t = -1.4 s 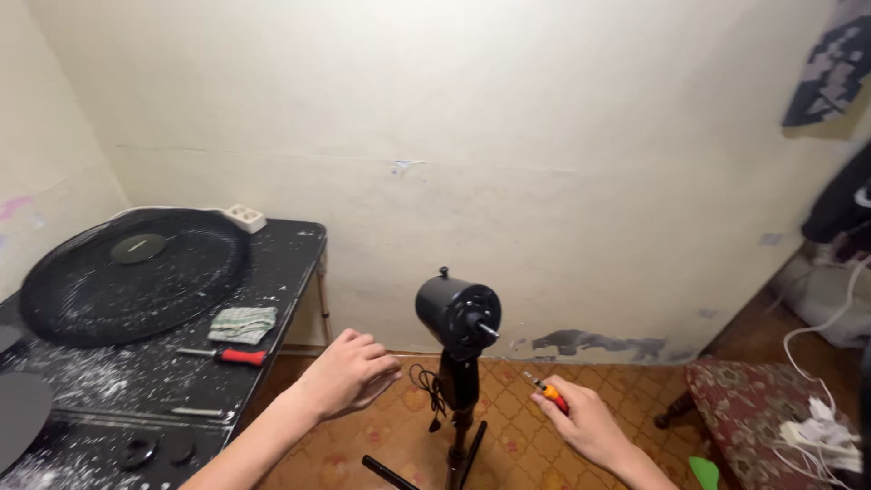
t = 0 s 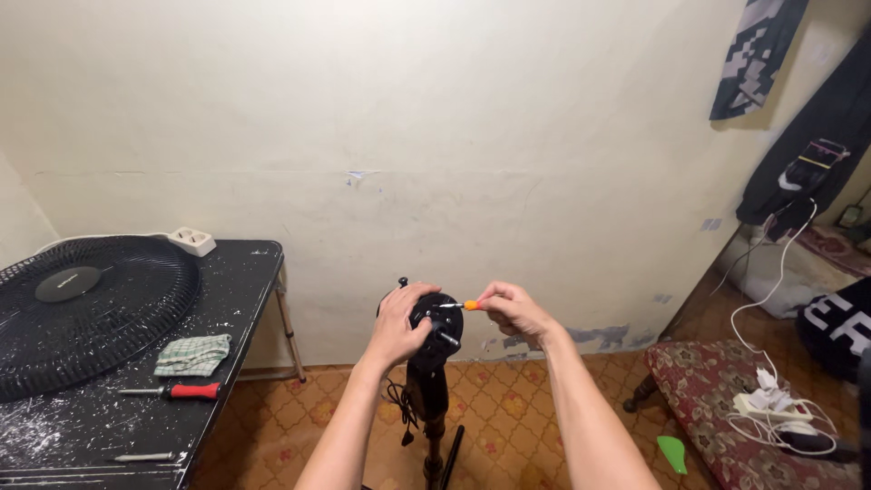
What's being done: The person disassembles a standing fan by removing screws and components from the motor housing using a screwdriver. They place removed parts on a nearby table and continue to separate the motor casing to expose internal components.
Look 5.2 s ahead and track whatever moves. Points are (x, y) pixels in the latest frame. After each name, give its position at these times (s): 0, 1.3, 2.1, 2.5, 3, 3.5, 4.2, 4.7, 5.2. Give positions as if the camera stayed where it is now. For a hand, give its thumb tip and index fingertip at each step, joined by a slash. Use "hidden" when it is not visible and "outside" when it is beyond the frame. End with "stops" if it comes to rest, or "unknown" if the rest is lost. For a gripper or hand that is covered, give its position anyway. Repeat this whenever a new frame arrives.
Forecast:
red and yellow screwdriver: (472, 305) (441, 329) (454, 330) (462, 331) (463, 329) (460, 330) (455, 330) stops
left hand: (427, 322)/(434, 292) (425, 326)/(433, 306) (428, 330)/(433, 315) (424, 330)/(426, 290) (427, 328)/(421, 296) stops
right hand: (482, 303)/(484, 306) (438, 337)/(448, 331) (469, 342)/(477, 317) (483, 341)/(487, 321) (487, 346)/(489, 321) (488, 331)/(487, 317) (473, 335)/(463, 320) (454, 338)/(456, 327) (450, 335)/(461, 331)

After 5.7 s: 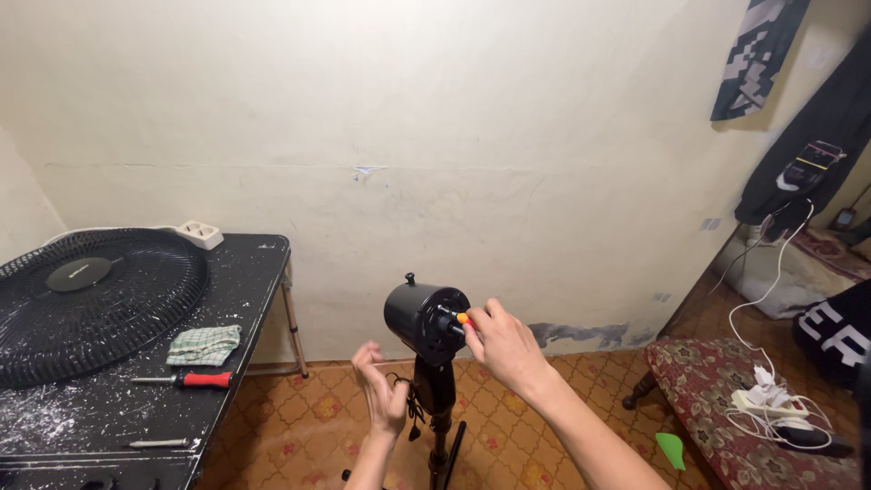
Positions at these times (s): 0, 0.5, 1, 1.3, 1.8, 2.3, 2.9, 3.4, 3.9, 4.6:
left hand: (402, 381)/(381, 353) (446, 380)/(422, 353) (392, 380)/(385, 366) (422, 329)/(413, 292) (421, 325)/(423, 293) (425, 324)/(416, 291) (426, 323)/(417, 295) (426, 321)/(419, 294) (428, 321)/(428, 296) (427, 326)/(432, 303)
right hand: (468, 327)/(473, 320) (468, 327)/(471, 315) (465, 327)/(464, 316) (463, 323)/(468, 324) (450, 309)/(463, 317) (445, 327)/(458, 317) (446, 328)/(459, 310) (448, 330)/(457, 314) (446, 323)/(448, 310) (481, 309)/(496, 301)

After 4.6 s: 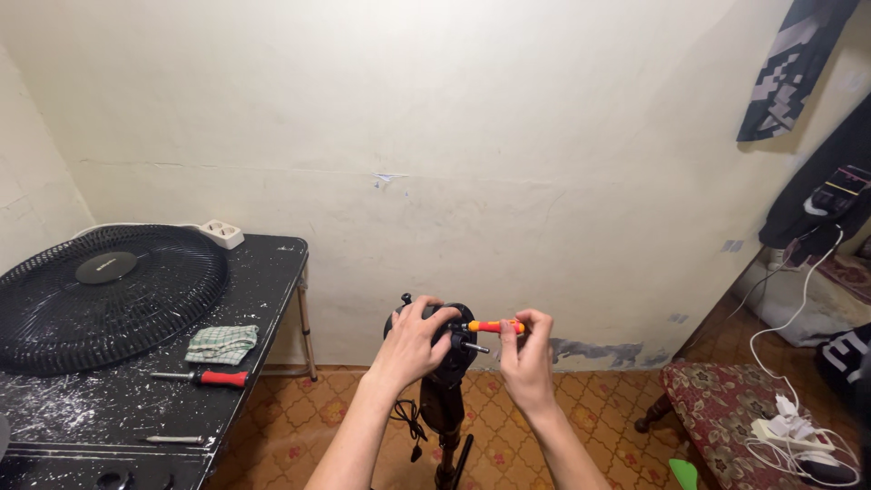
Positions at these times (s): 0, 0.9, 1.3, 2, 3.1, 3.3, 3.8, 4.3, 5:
red and yellow screwdriver: (487, 327) (486, 332) (489, 333) (491, 334) (513, 352) (526, 353) hidden hidden (532, 387)
small silver screw: hidden hidden hidden hidden hidden (446, 312) hidden hidden (479, 382)
left hand: (448, 337)/(455, 314) (448, 335)/(454, 318) (447, 337)/(452, 322) (447, 329)/(454, 319) (444, 310)/(439, 308) (443, 305)/(445, 311) (471, 347)/(473, 358) (430, 334)/(492, 311) (429, 335)/(490, 310)
right hand: (505, 323)/(520, 316) (511, 339)/(514, 320) (511, 348)/(518, 324) (508, 347)/(517, 323) (534, 348)/(534, 336) (506, 340)/(508, 333) (487, 358)/(486, 349) (491, 382)/(490, 373) (506, 383)/(503, 370)

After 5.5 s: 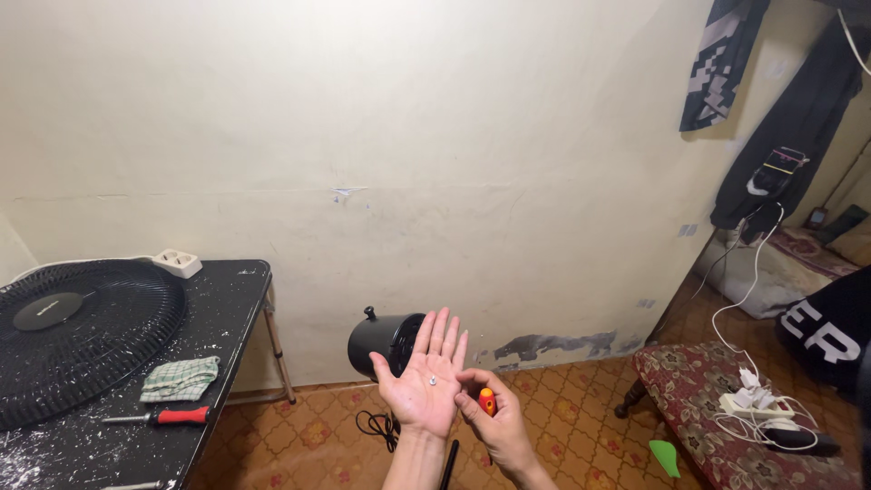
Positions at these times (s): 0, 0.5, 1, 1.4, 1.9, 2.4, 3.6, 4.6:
red and yellow screwdriver: (487, 404) (489, 405) (456, 392) (433, 392) (403, 407) (341, 435) (259, 472) (318, 450)
left hand: (367, 350)/(435, 310) (370, 345)/(438, 306) (358, 345)/(427, 311) (349, 352)/(406, 325) (362, 408)/(371, 405) (225, 455)/(222, 450) outside outside
right hand: (459, 397)/(459, 380) (463, 396)/(461, 378) (430, 392)/(429, 374) (405, 393)/(407, 384) (375, 409)/(371, 404) (308, 438)/(305, 431) (231, 481)/(227, 477) (290, 456)/(290, 451)

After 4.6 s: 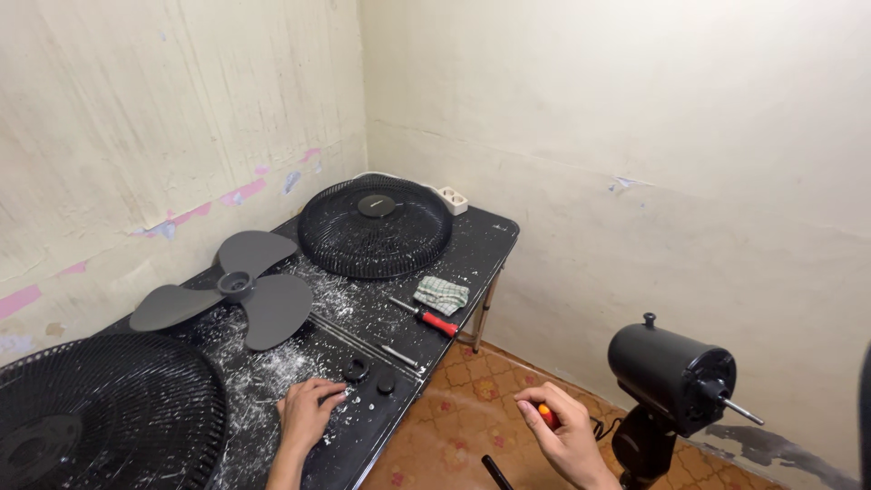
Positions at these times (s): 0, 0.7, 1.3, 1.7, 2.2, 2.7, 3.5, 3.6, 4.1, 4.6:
red and yellow screwdriver: (547, 416) (771, 465) (769, 478) (751, 474) (748, 449) (716, 421) (712, 404) (715, 403) (731, 400) (731, 400)
left hand: (342, 397)/(342, 389) (351, 353)/(346, 354) (742, 485)/(740, 466) (741, 445)/(742, 433) (677, 379)/(672, 311) (664, 367)/(665, 337) (678, 367)/(681, 344) (674, 369)/(677, 348) (670, 368)/(671, 344) (657, 357)/(652, 322)
right hand: (523, 407)/(523, 403) (817, 417)/(801, 442) (831, 483)/(815, 480) (790, 479)/(764, 475) (764, 457)/(743, 439) (727, 427)/(707, 415) (720, 404)/(718, 424) (716, 403)/(720, 420) (750, 392)/(760, 391) (736, 415)/(751, 395)

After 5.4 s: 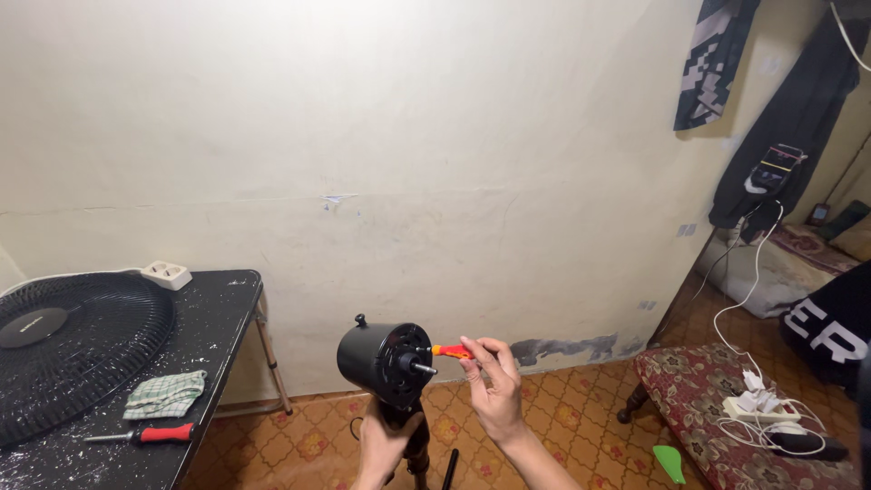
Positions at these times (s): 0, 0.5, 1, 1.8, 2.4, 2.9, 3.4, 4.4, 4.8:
red and yellow screwdriver: (448, 351) (445, 361) (444, 363) (449, 365) (445, 373) (449, 376) (447, 371) (451, 361) (440, 362)
left hand: (418, 415)/(396, 395) (412, 418)/(400, 392) (390, 422)/(368, 390) (437, 366)/(453, 358) (435, 372)/(449, 363) (438, 376)/(454, 368) (437, 372)/(451, 368) (445, 370)/(451, 349) (417, 360)/(428, 350)
right hand: (463, 360)/(462, 336) (461, 375)/(456, 358) (458, 378)/(464, 356) (466, 392)/(476, 364) (459, 403)/(468, 377) (461, 413)/(455, 391) (464, 402)/(455, 379) (463, 376)/(465, 358) (456, 380)/(455, 362)

